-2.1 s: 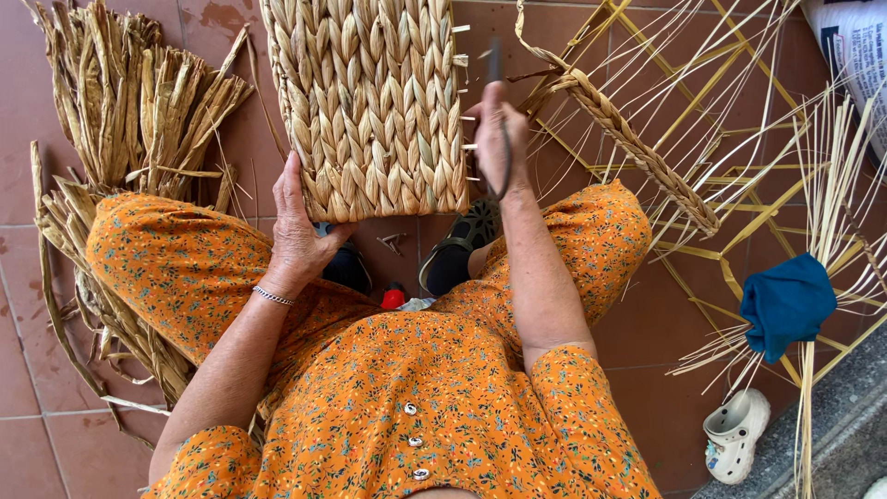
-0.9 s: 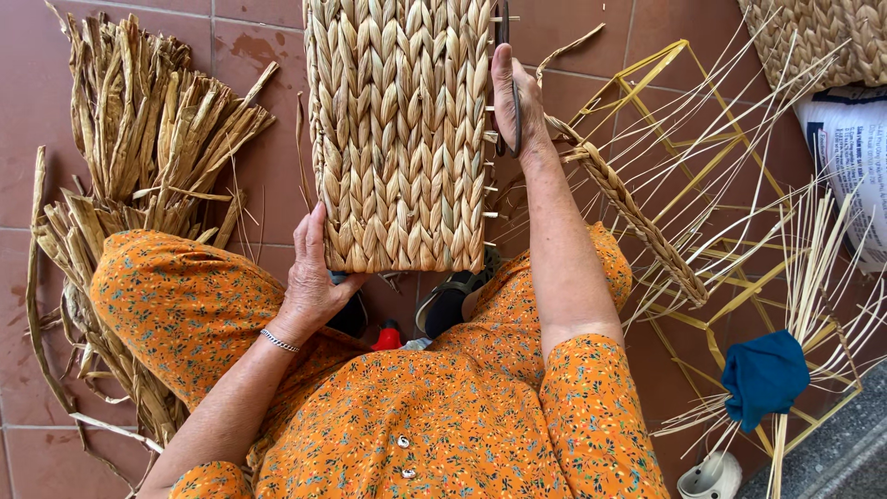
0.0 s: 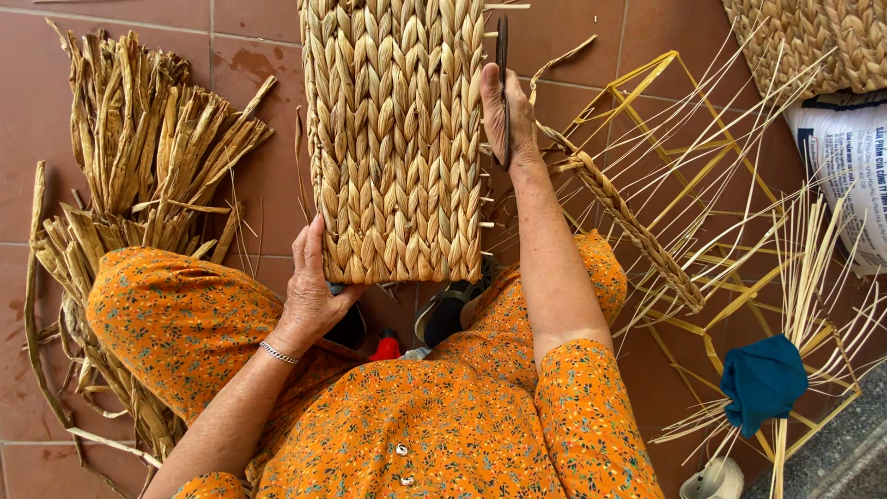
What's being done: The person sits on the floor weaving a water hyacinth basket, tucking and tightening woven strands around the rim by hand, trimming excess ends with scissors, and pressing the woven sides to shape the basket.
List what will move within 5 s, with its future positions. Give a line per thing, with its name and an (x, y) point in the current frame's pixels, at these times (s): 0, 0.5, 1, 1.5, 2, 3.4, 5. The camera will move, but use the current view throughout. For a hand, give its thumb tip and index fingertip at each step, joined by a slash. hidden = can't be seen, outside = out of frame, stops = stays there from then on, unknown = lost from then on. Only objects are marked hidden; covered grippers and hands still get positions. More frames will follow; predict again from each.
woven water hyacinth basket: (395, 139) (396, 133) (396, 128) (393, 129) (393, 130) (393, 205) (409, 191)
black metal scissors: (503, 90) (502, 69) (497, 68) (507, 77) (506, 66) (511, 184) (480, 139)
left hand: (368, 284)/(316, 218) (366, 283)/(316, 217) (366, 278)/(317, 213) (366, 280)/(315, 213) (364, 280)/(315, 213) (437, 153)/(449, 150) (415, 96)/(412, 92)
right hand: (491, 68)/(489, 77) (494, 42)/(486, 78) (483, 42)/(485, 71) (513, 44)/(486, 73) (504, 36)/(498, 77) (507, 220)/(515, 169) (481, 171)/(485, 116)

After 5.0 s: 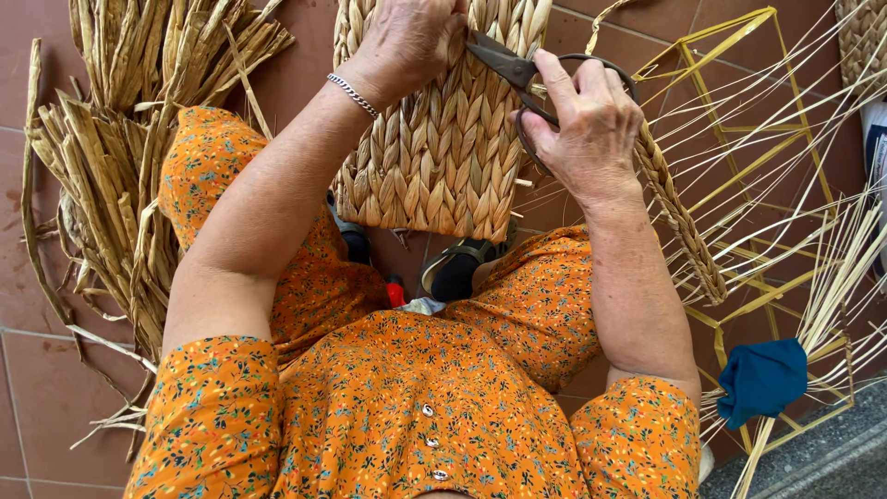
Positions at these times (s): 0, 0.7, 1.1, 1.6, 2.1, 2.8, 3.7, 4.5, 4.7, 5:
woven water hyacinth basket: (437, 132) (434, 124) (432, 120) (435, 107) (439, 100) (444, 90) outside (373, 64) (369, 39) (327, 17)
black metal scissors: (529, 80) (516, 76) (512, 77) (514, 84) (580, 52) (566, 54) (588, 79) (723, 220) (709, 225) (684, 221)
right hand: (522, 119)/(541, 53) (503, 115)/(524, 49) (498, 120)/(521, 45) (486, 122)/(522, 61) (553, 101)/(596, 32) (545, 91)/(586, 40) (572, 69)/(597, 41) (694, 217)/(731, 205) (682, 223)/(718, 206) (672, 219)/(687, 207)

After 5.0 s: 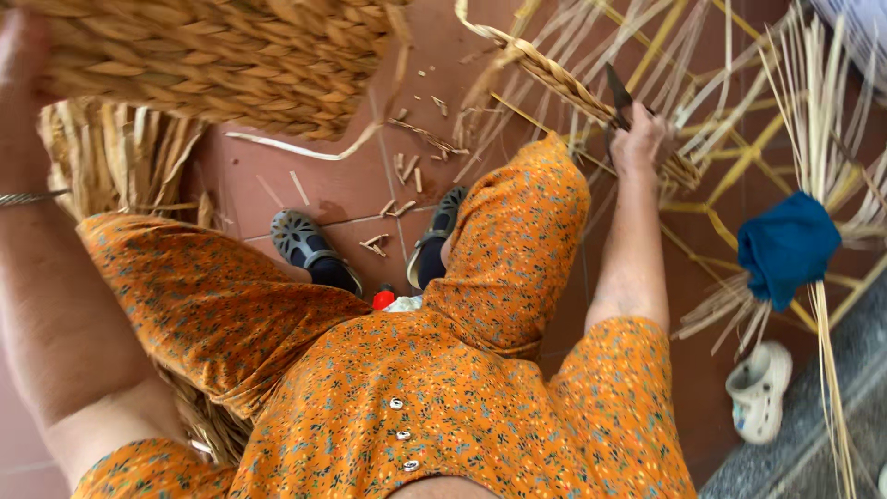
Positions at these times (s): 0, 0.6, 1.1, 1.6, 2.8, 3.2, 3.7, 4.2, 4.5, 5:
woven water hyacinth basket: (215, 58) outside (292, 105) (293, 118) (287, 134) (279, 130) (308, 131) (311, 107) (290, 107) (238, 78)
left hand: (53, 32)/(42, 8) (94, 55)/(17, 1) (213, 217)/(179, 180) (216, 207)/(178, 196) (387, 68)/(398, 45) (373, 86)/(385, 27) (404, 32)/(399, 29) (383, 43)/(376, 1) (149, 75)/(161, 44) (150, 108)/(123, 59)
right hand: (621, 118)/(630, 100) outside (454, 56)/(459, 19) outside (441, 73)/(419, 43) (449, 72)/(416, 48) (448, 71)/(437, 46) (454, 50)/(454, 20) (369, 76)/(367, 44) (212, 89)/(158, 64)

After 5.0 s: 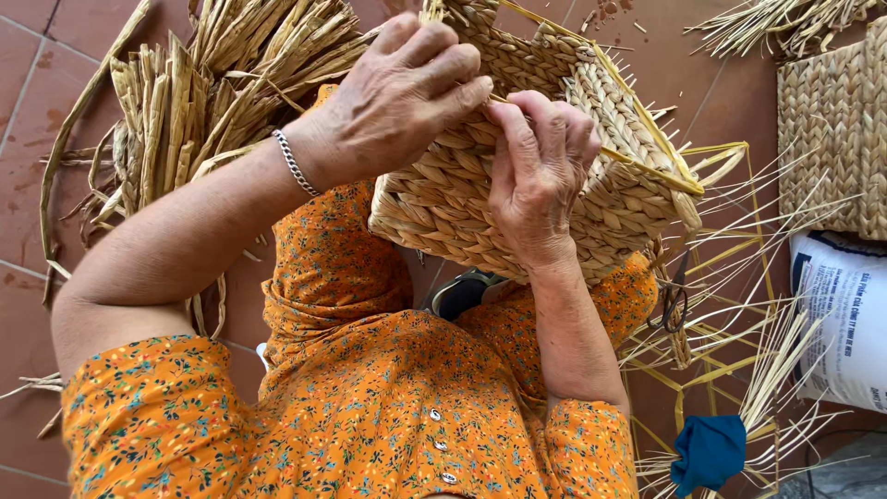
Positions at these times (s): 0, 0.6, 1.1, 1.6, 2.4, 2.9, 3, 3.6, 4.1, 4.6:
woven water hyacinth basket: (534, 146) (534, 147) (534, 171) (527, 174) (520, 169) (544, 168) (558, 159) (567, 129) (493, 141) (473, 164)
left hand: (448, 109)/(475, 79) (446, 126)/(473, 96) (436, 145)/(469, 116) (483, 203)/(522, 178) (478, 210)/(497, 173) (434, 225)/(423, 150) (445, 232)/(438, 157) (369, 66)/(314, 6) (353, 117)/(331, 94) (445, 183)/(434, 173)
right hand: (501, 132)/(497, 100) (499, 157)/(496, 126) (594, 222)/(599, 216) (531, 222)/(543, 198) (531, 222)/(539, 199) (494, 169)/(531, 126) (468, 138)/(525, 72) outside/(822, 107) (705, 132)/(685, 140) (656, 195)/(666, 187)

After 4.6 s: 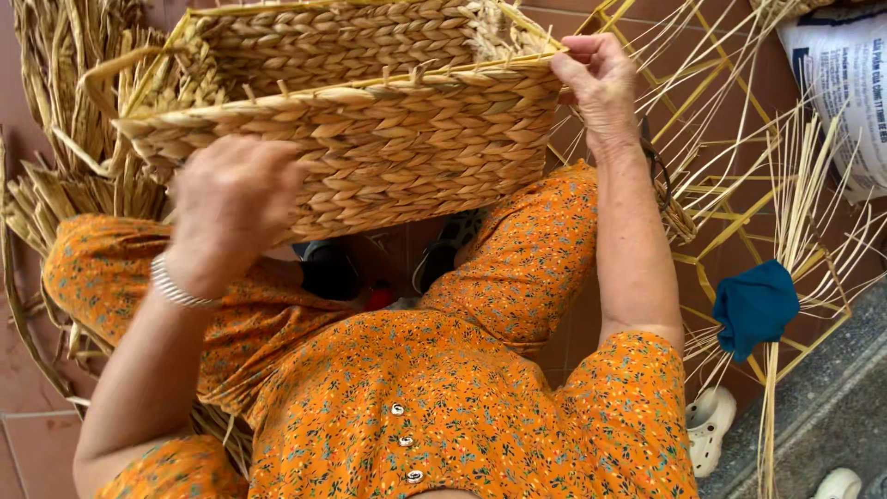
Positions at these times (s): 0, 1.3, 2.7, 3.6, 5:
woven water hyacinth basket: (353, 125) (340, 113) (348, 115) (351, 111) (354, 107)
left hand: (300, 167)/(283, 162) (446, 100)/(478, 50) (405, 122)/(426, 73) (328, 99)/(341, 57) (290, 103)/(300, 71)
right hand: (556, 59)/(567, 44) (518, 79)/(517, 63) (497, 105)/(462, 72) (459, 99)/(443, 68) (435, 105)/(409, 73)

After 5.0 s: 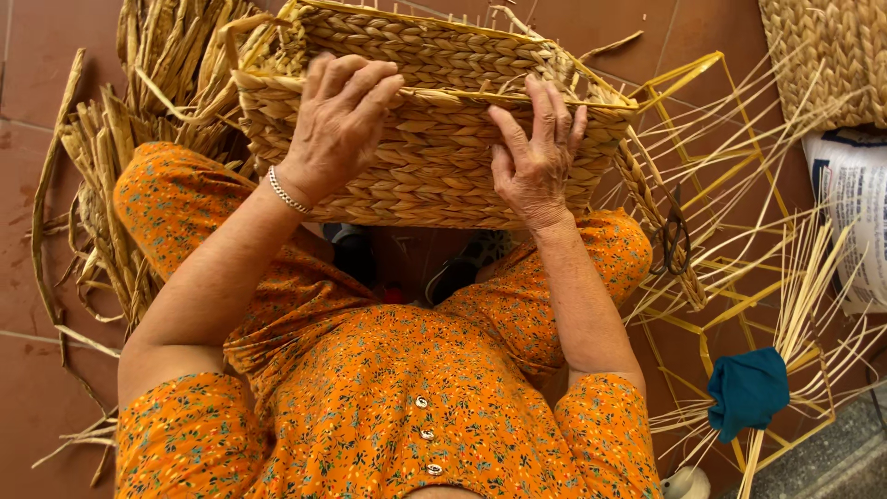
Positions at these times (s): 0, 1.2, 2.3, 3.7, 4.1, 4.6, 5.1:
woven water hyacinth basket: (432, 122) (429, 117) (423, 104) (430, 105) (427, 96) (432, 96) (424, 94)
left hand: (378, 105)/(399, 80) (355, 106)/(379, 84) (299, 97)/(298, 53) (331, 106)/(324, 59) (274, 88)/(264, 69) (283, 73)/(266, 56) (280, 64)/(265, 45)
right hand: (501, 138)/(489, 105) (439, 119)/(412, 89) (400, 112)/(373, 73) (401, 104)/(360, 60) (396, 49)/(402, 15) (344, 43)/(334, 18) (344, 34)/(346, 30)

